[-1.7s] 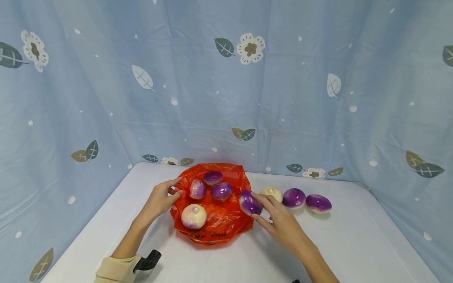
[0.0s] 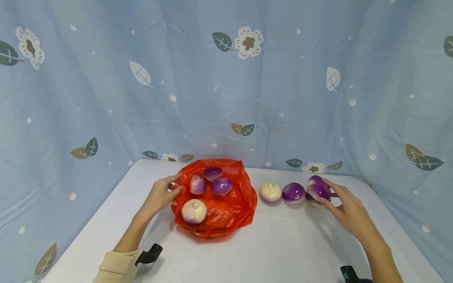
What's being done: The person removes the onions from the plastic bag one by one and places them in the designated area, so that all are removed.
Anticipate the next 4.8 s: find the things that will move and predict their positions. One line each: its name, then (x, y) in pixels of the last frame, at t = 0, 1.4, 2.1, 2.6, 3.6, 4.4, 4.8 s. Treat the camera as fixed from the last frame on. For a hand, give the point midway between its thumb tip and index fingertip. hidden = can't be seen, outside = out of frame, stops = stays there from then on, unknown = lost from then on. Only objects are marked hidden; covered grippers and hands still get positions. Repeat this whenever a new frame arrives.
purple onion: (319, 188) (343, 200) (343, 203) stops
right hand: (322, 192) (346, 203) (346, 205) (348, 204) (335, 197) (298, 205) (284, 211)

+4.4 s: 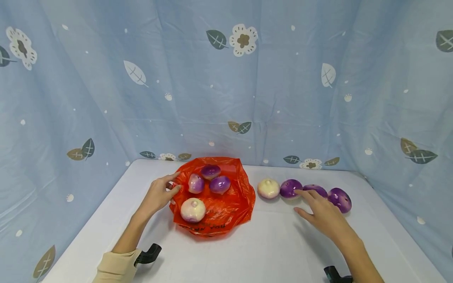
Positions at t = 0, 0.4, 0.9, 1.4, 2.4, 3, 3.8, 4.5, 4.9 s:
right hand: (296, 201) (282, 208) (266, 215) (248, 215) (222, 216) (201, 213) (188, 214) (189, 215) (192, 214)

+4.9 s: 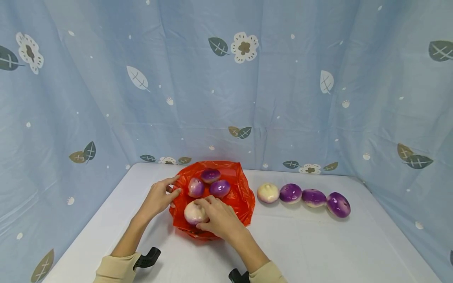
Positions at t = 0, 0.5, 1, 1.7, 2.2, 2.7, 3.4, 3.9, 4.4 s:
white onion with purple tinge: (196, 213) (205, 211) (218, 207) (243, 201) (262, 203) (269, 203) (271, 207) (273, 209) (271, 211)
right hand: (193, 217) (203, 215) (215, 212) (242, 206) (261, 207) (269, 207) (271, 212) stops

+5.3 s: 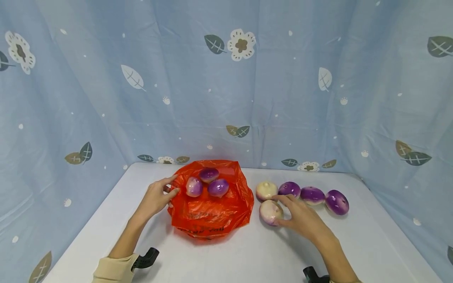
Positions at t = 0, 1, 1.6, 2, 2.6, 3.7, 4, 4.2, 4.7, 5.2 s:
right hand: (273, 212) (262, 200) (250, 200) (242, 201) (230, 200) (215, 190) (212, 189) (214, 190) (215, 190) (215, 196)

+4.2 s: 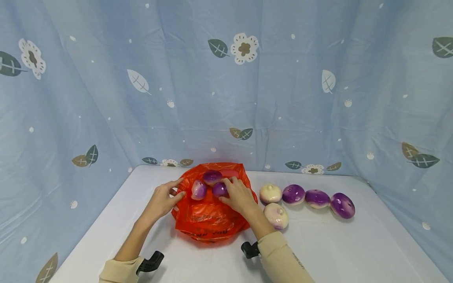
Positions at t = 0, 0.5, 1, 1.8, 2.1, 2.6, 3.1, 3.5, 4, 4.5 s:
purple onion: (221, 190) (221, 192) (221, 196) (223, 202) (227, 199) (240, 196) (256, 193) (276, 192) (288, 194) (297, 202)
right hand: (217, 192) (218, 193) (218, 198) (223, 204) (225, 202) (240, 199) (258, 197) (279, 196) (291, 198) (301, 206)

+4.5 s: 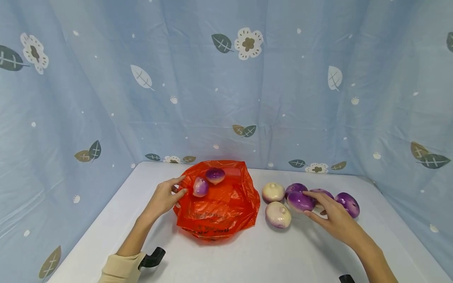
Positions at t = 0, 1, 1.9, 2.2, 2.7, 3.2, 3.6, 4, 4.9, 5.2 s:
purple onion: (300, 201) (305, 214) stops
right hand: (304, 205) (306, 216) (313, 218) (310, 216) (311, 212) (299, 207) (279, 202) (259, 199) (220, 193) (216, 186)

